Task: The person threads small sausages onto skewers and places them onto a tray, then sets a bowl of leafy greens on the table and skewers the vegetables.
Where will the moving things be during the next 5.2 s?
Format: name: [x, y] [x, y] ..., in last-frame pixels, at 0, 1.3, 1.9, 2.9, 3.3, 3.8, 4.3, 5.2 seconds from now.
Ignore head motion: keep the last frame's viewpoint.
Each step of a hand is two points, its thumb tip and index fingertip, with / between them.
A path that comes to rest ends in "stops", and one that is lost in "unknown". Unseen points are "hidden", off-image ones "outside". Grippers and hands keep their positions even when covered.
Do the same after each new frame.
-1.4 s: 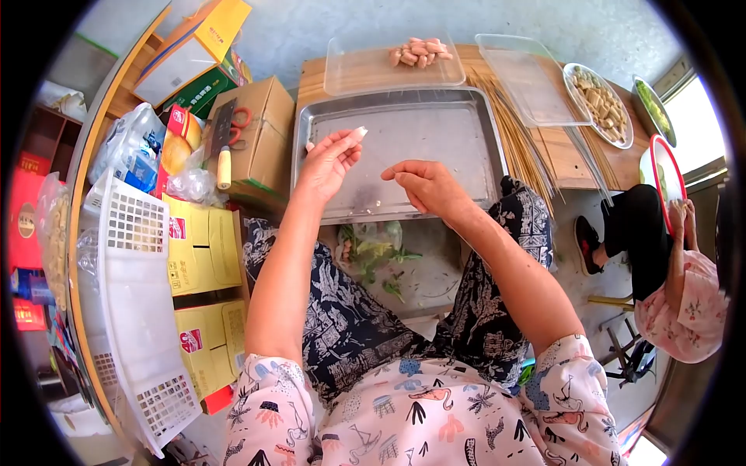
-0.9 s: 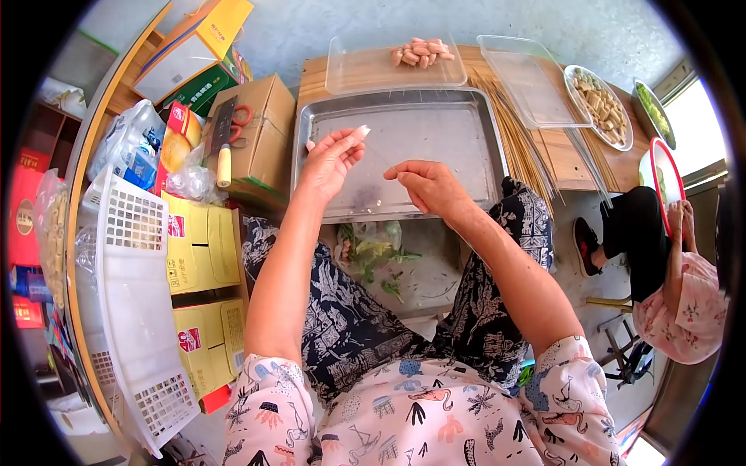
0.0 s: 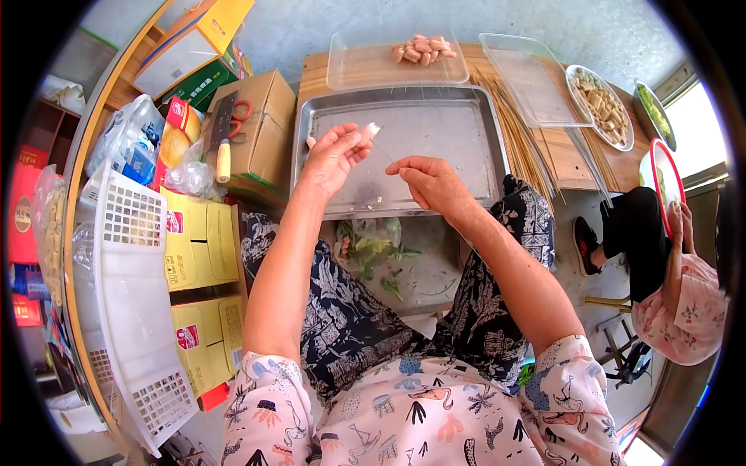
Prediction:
thin skewer: [413, 183] [427, 187] [412, 187] [410, 187] [409, 184] [420, 177] [423, 174] [421, 186]
small pink sausage: [367, 133] [401, 147] [386, 159] [386, 158] [389, 154] [397, 140] [398, 135] [397, 156]
small pink sausage: hidden [329, 180] [354, 134] [362, 134] [375, 137] [389, 131] [390, 126] [388, 147]
small pink sausage: hidden [345, 139] [345, 139] [345, 139] [345, 139] [345, 139] [352, 129] [354, 121]
left hand: [357, 134]/[356, 129] [329, 181]/[327, 172] [345, 133]/[354, 128] [353, 134]/[363, 131] [367, 136]/[376, 134] [331, 119]/[337, 117] [357, 138]/[352, 132] [342, 119]/[352, 115]
right hand: [404, 172]/[391, 176] [409, 164]/[402, 174] [398, 174]/[390, 183] [397, 175]/[390, 183] [397, 170]/[390, 179] [405, 156]/[397, 166] [407, 151]/[398, 160] [409, 170]/[397, 178]

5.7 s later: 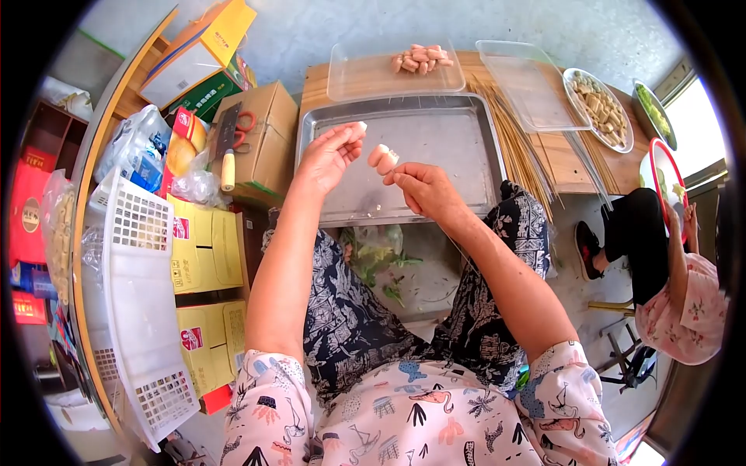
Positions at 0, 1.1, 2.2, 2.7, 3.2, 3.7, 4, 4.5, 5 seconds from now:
small pink sausage: [387, 163] [387, 161] [394, 155] [396, 158] [398, 157] [400, 156] [398, 159] [400, 155] [402, 154]
small pink sausage: [378, 155] [378, 153] [387, 146] [389, 149] [391, 148] [393, 147] [390, 150] [392, 147] [396, 145]
small pink sausage: [357, 130] [362, 132] [381, 137] [384, 140] [385, 139] [386, 138] [382, 141] [384, 138] [390, 135]
small pink sausage: hidden hidden hidden hidden [336, 148] [363, 132] [351, 124] [363, 168] [342, 199]
small stained sausage: [312, 170] [312, 170] [312, 170] [312, 170] [312, 170] [312, 170] [312, 170] [312, 170] [330, 163]
left hand: [348, 129]/[356, 126] [355, 133]/[363, 128] [348, 128]/[354, 125] [333, 167]/[338, 154] [336, 160]/[337, 155] [367, 134]/[361, 138] [347, 126]/[352, 122] [366, 175]/[362, 168] [317, 176]/[319, 172]

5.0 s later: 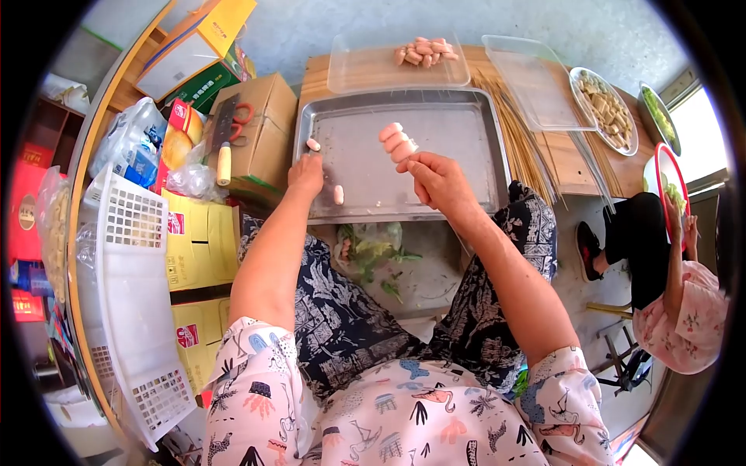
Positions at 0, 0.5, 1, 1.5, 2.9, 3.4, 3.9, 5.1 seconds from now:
thin skewer: [423, 181] [424, 181] [423, 182] [424, 185] [420, 184] [425, 185] [409, 186] [406, 192]
small pink sausage: [403, 150] [405, 150] [405, 149] [406, 154] [402, 153] [408, 155] [391, 154] [385, 164]
small pink sausage: [396, 141] [397, 141] [399, 140] [398, 144] [396, 144] [400, 145] [381, 145] [373, 155]
small pink sausage: [390, 132] [392, 131] [394, 130] [392, 134] [389, 134] [395, 134] [373, 134] [364, 146]
small stained sausage: [329, 156] [350, 149] [344, 183] hidden hidden hidden hidden hidden
small pink sausage: [314, 144] [314, 144] [314, 144] [314, 144] hidden [330, 139] [329, 124] [336, 121]
left hand: [314, 170]/[317, 166] [348, 147]/[352, 142] [345, 191]/[339, 178] [380, 288]/[382, 283] [313, 152]/[314, 149] [332, 140]/[327, 138] [323, 125]/[330, 120] [324, 117]/[340, 121]
right hand: [411, 165]/[404, 175] [412, 164]/[405, 175] [413, 163]/[405, 174] [415, 167]/[406, 178] [411, 168]/[405, 177] [416, 169]/[409, 179] [402, 170]/[393, 180] [396, 176]/[387, 187]

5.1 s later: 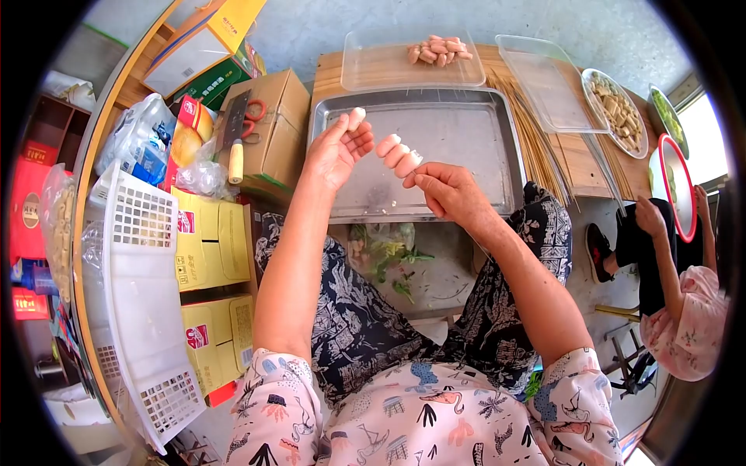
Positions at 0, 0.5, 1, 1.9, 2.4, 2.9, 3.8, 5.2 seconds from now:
thin skewer: [429, 193] [428, 193] [427, 191] [424, 187] [421, 188] [422, 184] [423, 180] [441, 79]
small pink sausage: [408, 164] [408, 164] [407, 162] [406, 159] [402, 161] [405, 156] [410, 153] [417, 57]
small pink sausage: [396, 155] [398, 155] [397, 153] [396, 150] [391, 151] [396, 146] [392, 137] [408, 52]
small pink sausage: [387, 146] [388, 145] [389, 142] [389, 138] [384, 141] [388, 134] [386, 127] [401, 47]
small pink sausage: [356, 119] [357, 120] [370, 126] [371, 128] [361, 126] [361, 122] [367, 119] [373, 35]
left hand: [343, 114]/[359, 119] [348, 115]/[361, 120] [363, 120]/[376, 125] [384, 127]/[395, 131] [372, 123]/[382, 127] [391, 128]/[384, 133] [407, 142]/[404, 134] [355, 115]/[370, 113]

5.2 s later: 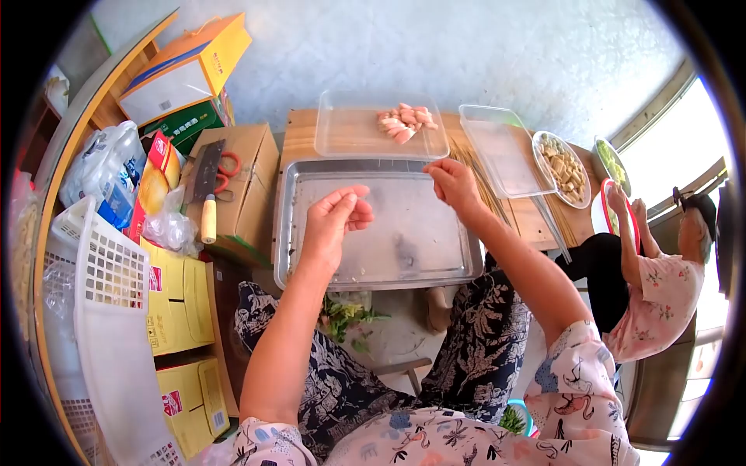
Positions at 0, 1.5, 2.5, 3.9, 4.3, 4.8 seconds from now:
left hand: [351, 193]/[362, 191] [303, 179]/[317, 178] [304, 181]/[317, 182] [303, 188]/[314, 187] [303, 194]/[312, 193] [310, 217]/[309, 203]
right hand: [431, 171]/[427, 176] [420, 223]/[420, 222] [351, 281]/[344, 281] [357, 320]/[354, 319] [384, 333]/[383, 334] [387, 351]/[383, 354]

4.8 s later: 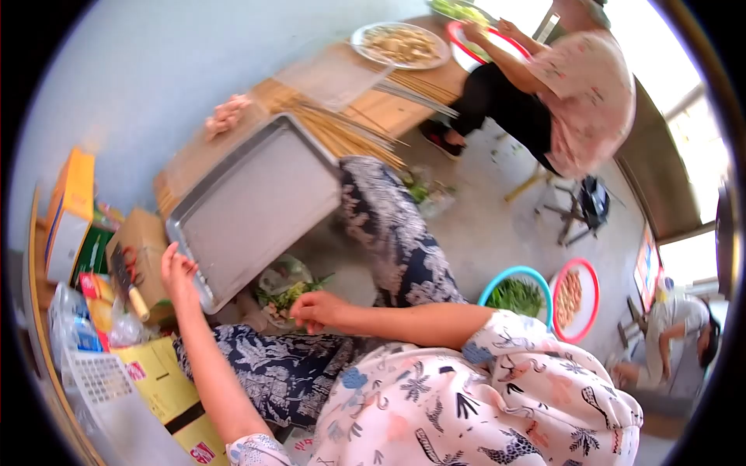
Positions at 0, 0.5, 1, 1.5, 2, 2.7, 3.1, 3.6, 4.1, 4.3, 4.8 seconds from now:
blue-rimmed bowl of leafy greens: [515, 302] [515, 302] [515, 302] [519, 311] [516, 308] [461, 255] [461, 255] [462, 248] [466, 244] [475, 233] [484, 199]
left hand: [178, 253]/[174, 243] [191, 249]/[191, 242] [200, 252]/[197, 245] [208, 252]/[207, 246] [214, 253]/[215, 248] [217, 256]/[218, 250] [219, 256]/[219, 250] [219, 258]/[219, 253] [215, 257]/[216, 253] [215, 255]/[216, 252] [203, 259]/[202, 255]
right hand: [294, 313]/[295, 318] [301, 319]/[302, 323] [480, 206]/[472, 198] [493, 285]/[495, 282] [482, 288]/[481, 283] [461, 241]/[458, 236] [498, 301]/[498, 304] [482, 285]/[478, 289] [480, 287]/[479, 289] [493, 282]/[491, 280] [505, 259]/[508, 260]

